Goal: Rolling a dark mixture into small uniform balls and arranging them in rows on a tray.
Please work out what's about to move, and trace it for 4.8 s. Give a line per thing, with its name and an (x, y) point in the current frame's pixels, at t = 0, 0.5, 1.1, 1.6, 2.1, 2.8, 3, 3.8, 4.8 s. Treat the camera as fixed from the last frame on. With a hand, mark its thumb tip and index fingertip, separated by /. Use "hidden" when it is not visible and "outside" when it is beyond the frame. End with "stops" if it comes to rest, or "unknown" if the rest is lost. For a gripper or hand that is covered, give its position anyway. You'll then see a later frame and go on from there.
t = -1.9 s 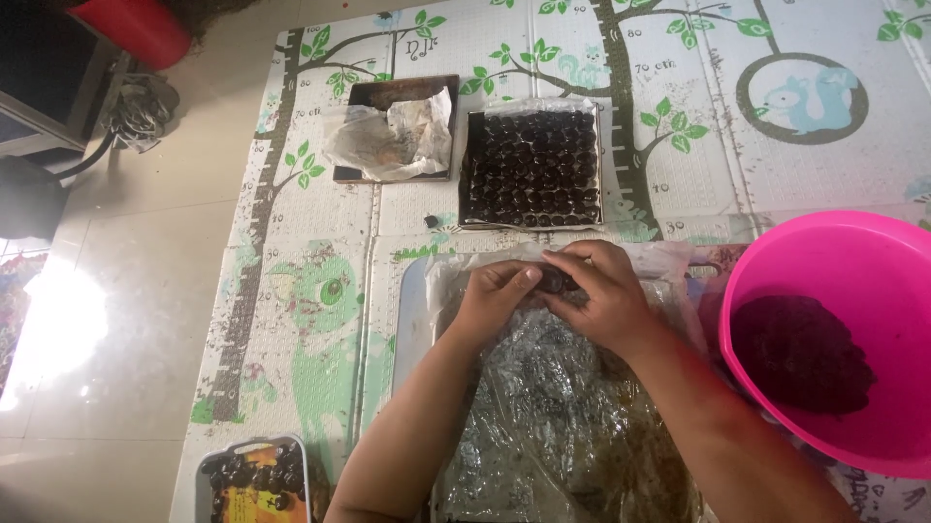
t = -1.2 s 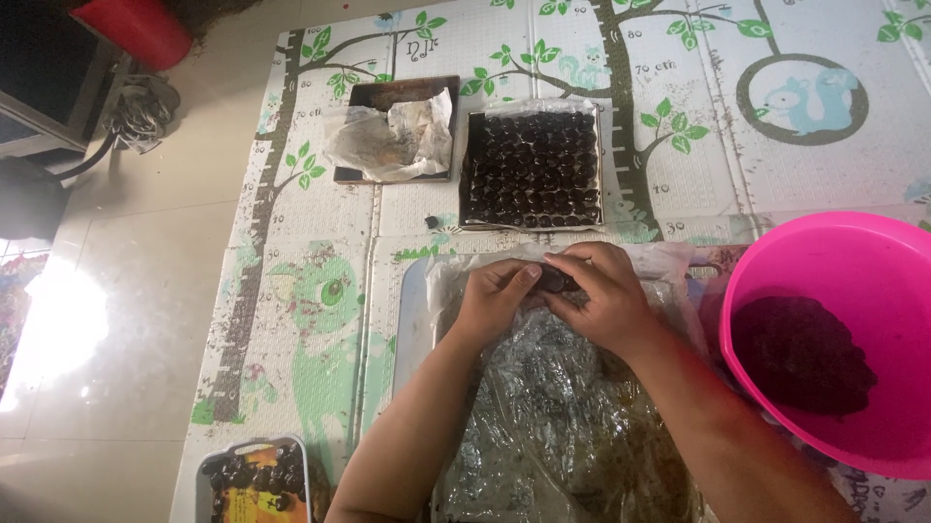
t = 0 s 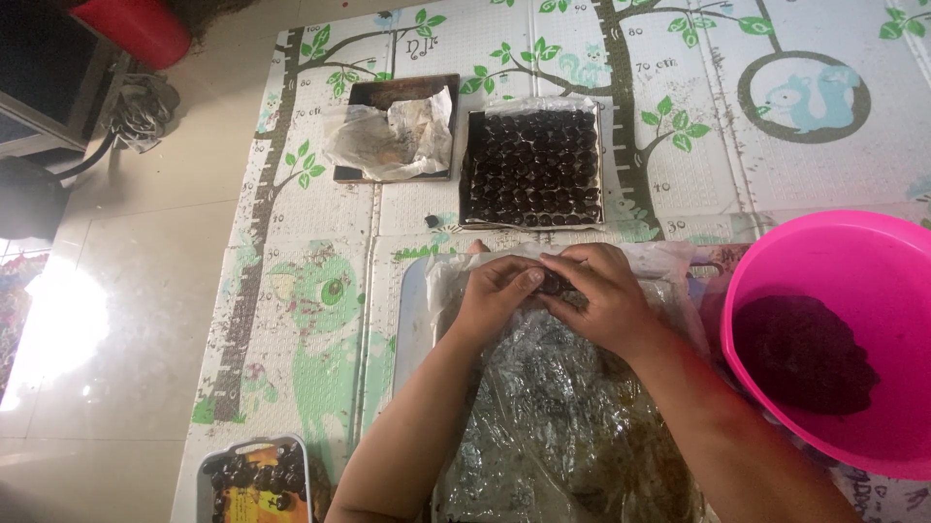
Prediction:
dark dough disc: (554, 283) (558, 282) (553, 277) (558, 268) (557, 270) hidden hidden (612, 292) (628, 275)
left hand: (535, 274)/(539, 270) (538, 276)/(538, 272) (546, 278)/(540, 263) (540, 269)/(543, 252) (550, 279)/(543, 254) (521, 258)/(536, 252) (523, 269)/(537, 256) (541, 267)/(531, 235) (546, 276)/(531, 237)
right hand: (543, 291)/(541, 253) (539, 295)/(541, 250) (540, 291)/(542, 248) (558, 277)/(558, 251) (557, 276)/(555, 259) unknown

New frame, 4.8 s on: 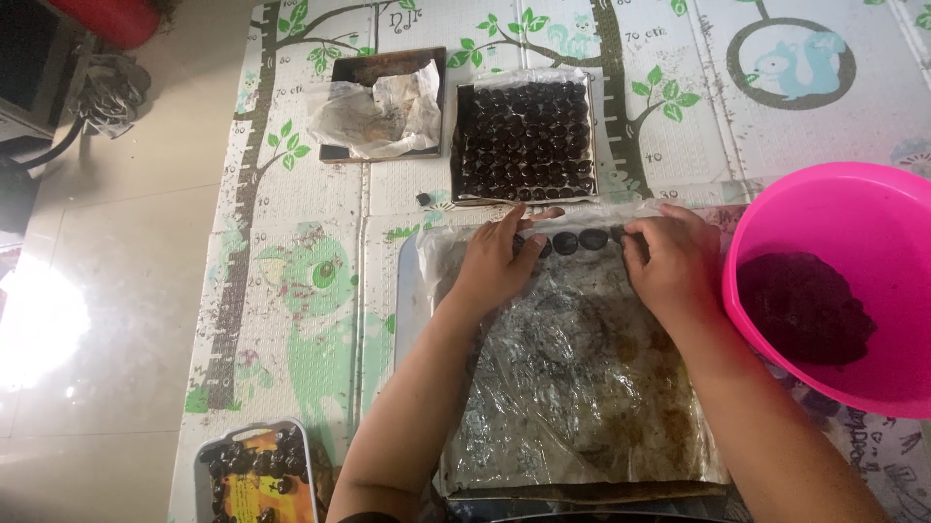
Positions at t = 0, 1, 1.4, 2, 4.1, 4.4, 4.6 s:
left hand: (538, 241)/(522, 204) (547, 246)/(526, 208) (526, 230)/(502, 197) (531, 234)/(512, 201) (524, 226)/(528, 213) (522, 226)/(524, 205) (522, 238)/(540, 207)
right hand: (631, 236)/(633, 232) (625, 241)/(628, 227) (725, 306)/(731, 275) (809, 334)/(819, 267) unknown

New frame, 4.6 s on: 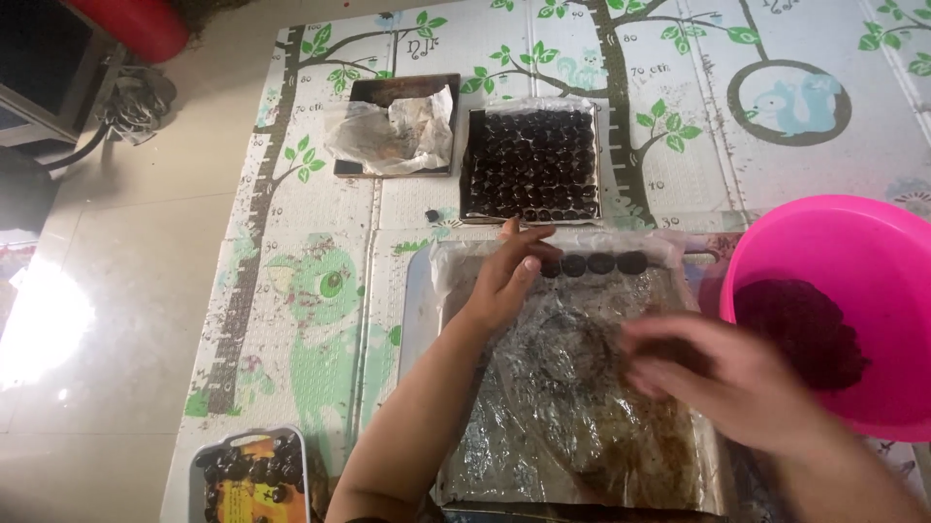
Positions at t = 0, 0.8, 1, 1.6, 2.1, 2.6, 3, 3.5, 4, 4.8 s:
dark dough ball: (666, 357) (571, 271) (585, 281) hidden hidden hidden (568, 280) (573, 282) (578, 284) (565, 276)
small ragged dark dough scrap: hidden hidden (604, 282) (552, 351) (556, 363) stops
left hand: (533, 256)/(551, 228) (555, 274)/(555, 254) (537, 257)/(544, 250) (489, 226)/(506, 261) (520, 242)/(532, 268) (570, 282)/(567, 229) (558, 269)/(566, 265) (565, 280)/(573, 271) (567, 280)/(572, 295) (563, 268)/(579, 267)
right hand: (657, 362)/(632, 329) (561, 275)/(563, 255) (566, 297)/(576, 283) (541, 364)/(535, 346) (556, 298)/(568, 296) (553, 290)/(544, 259) (555, 288)/(555, 254) (557, 287)/(556, 265) (559, 292)/(561, 258) (562, 284)/(561, 260)

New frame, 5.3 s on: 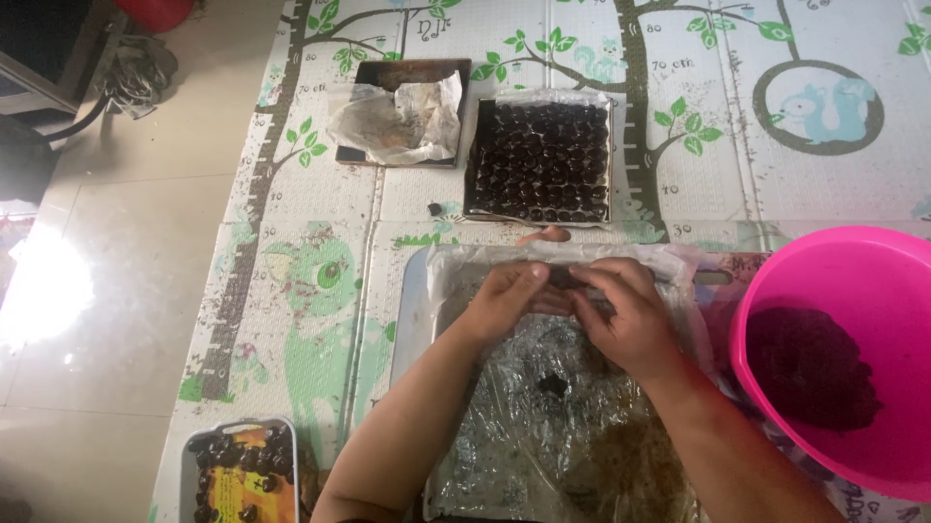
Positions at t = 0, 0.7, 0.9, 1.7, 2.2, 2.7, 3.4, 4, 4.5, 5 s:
dark dough ball: (560, 276) (567, 292) (563, 291) (572, 297) (576, 298) hidden hidden hidden hidden hidden
left hand: (546, 267)/(566, 279) (561, 281)/(567, 292) (561, 277)/(572, 298) (568, 289)/(576, 285) (570, 296)/(572, 278) (576, 302)/(579, 290) (466, 229)/(574, 210) (453, 226)/(585, 203) (459, 232)/(590, 205) (453, 292)/(572, 228)
right hand: (572, 293)/(573, 269) (562, 304)/(575, 265) (568, 302)/(567, 278) (557, 309)/(556, 271) (561, 307)/(571, 279) (557, 316)/(573, 283) (544, 351)/(529, 273) (516, 348)/(525, 212) (497, 378)/(510, 230) (502, 383)/(524, 229)

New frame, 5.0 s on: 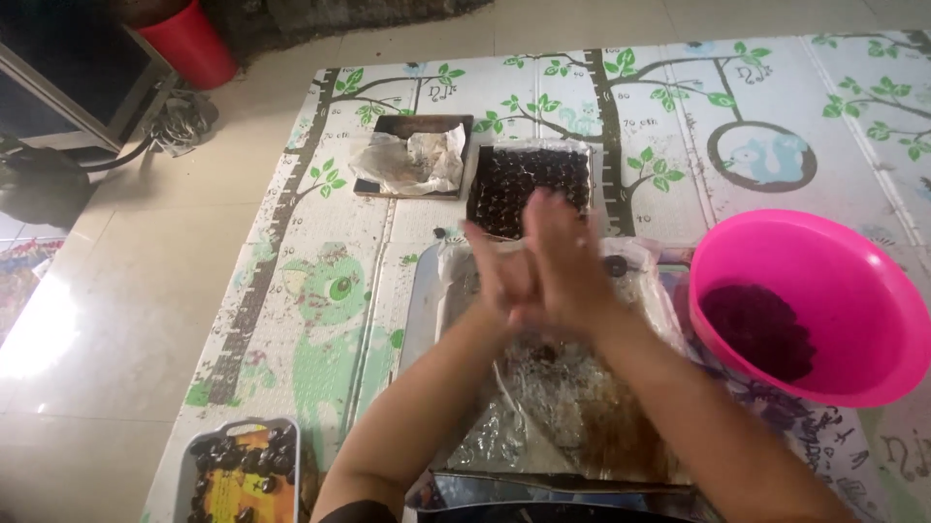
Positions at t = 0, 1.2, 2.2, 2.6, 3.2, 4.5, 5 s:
left hand: (470, 245)/(561, 197) (526, 210)/(566, 217) (525, 235)/(528, 220) (528, 242)/(527, 221) (525, 246)/(506, 196) (523, 244)/(530, 241) (527, 245)/(530, 238)
right hand: (505, 326)/(525, 202) (570, 242)/(567, 273) (537, 244)/(529, 229) (531, 250)/(533, 223) (536, 247)/(537, 220) (540, 245)/(537, 240) (543, 248)/(546, 238)

